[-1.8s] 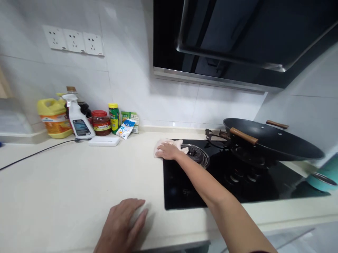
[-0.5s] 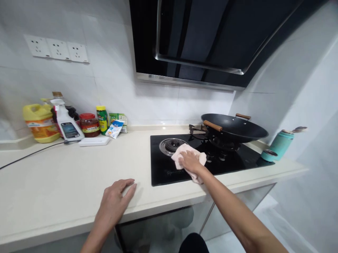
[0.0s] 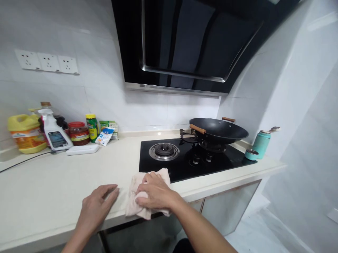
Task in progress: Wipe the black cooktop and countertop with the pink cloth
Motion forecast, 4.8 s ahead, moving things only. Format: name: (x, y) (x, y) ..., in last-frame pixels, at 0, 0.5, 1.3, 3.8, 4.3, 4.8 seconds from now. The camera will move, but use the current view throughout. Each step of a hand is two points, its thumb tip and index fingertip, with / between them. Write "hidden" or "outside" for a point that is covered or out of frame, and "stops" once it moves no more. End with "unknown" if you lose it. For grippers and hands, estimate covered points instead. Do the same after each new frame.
pink cloth: (147, 193) (215, 176) (132, 203) (238, 174) (180, 191) (129, 203)
right hand: (137, 202)/(137, 194) (211, 172)/(211, 169) (118, 228)/(117, 213) (235, 187)/(233, 171) (175, 207)/(173, 186) (112, 230)/(117, 206)

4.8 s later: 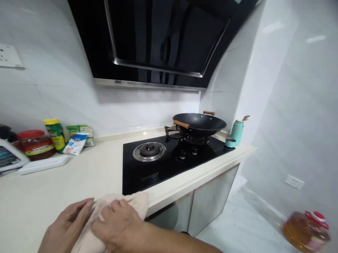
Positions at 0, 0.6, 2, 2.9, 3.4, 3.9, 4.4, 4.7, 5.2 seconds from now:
pink cloth: (112, 216) (157, 172) (139, 181) (121, 184) (122, 158) (100, 155) (109, 173) (101, 212) (98, 171)
right hand: outside/(96, 225) (142, 179)/(146, 161) (128, 188)/(126, 180) (148, 154)/(144, 156) (137, 177)/(132, 181) (142, 182)/(137, 185) (143, 169)/(140, 172) (143, 173)/(140, 175) (144, 170)/(141, 173)

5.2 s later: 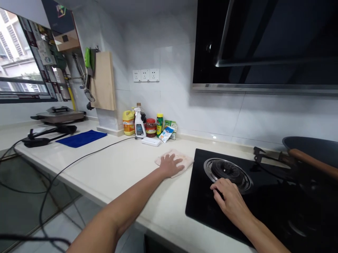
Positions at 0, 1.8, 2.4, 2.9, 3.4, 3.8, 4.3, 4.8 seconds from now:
pink cloth: (174, 161) (97, 191) (121, 208) (143, 223) outside (195, 249) (146, 216) (200, 252)
left hand: (184, 167)/(182, 161) (106, 186)/(108, 182) unknown
right hand: (215, 191)/(211, 192) (221, 189)/(218, 190) (218, 189)/(215, 188) (220, 189)/(216, 189) outside outside/(184, 242) (140, 218)/(137, 205) outside/(196, 239)

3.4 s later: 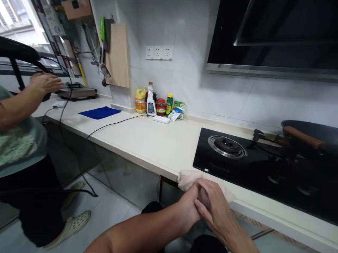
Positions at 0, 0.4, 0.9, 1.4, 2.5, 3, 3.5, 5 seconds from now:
pink cloth: (198, 183) (198, 183) (163, 165) (202, 184) (201, 183) (193, 178) (313, 227) (245, 145)
right hand: (198, 202)/(197, 183) (198, 191)/(192, 177) (159, 166)/(156, 158) (203, 186)/(199, 177) (198, 181)/(195, 171) (194, 189)/(192, 171) (332, 249)/(317, 218) (244, 143)/(243, 142)

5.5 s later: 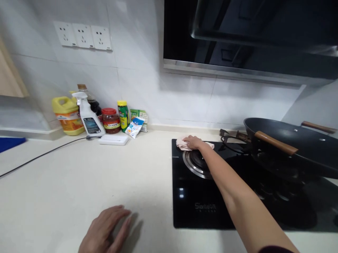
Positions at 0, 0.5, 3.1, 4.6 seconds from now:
pink cloth: (190, 145) (178, 163) (178, 146) (171, 225)
left hand: (128, 225)/(127, 214) (129, 220)/(128, 214) (127, 219)/(126, 216) (128, 218)/(127, 212)
right hand: (188, 144)/(183, 141) (179, 171)/(169, 166) (173, 147)/(171, 143) (156, 244)/(162, 224)

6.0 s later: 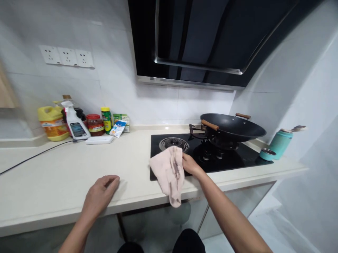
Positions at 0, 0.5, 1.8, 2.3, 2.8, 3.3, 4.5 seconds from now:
pink cloth: (169, 172) (176, 176) hidden (152, 144) (167, 165) (181, 168) (141, 179)
right hand: (179, 155)/(176, 156) (161, 182)/(161, 169) unknown

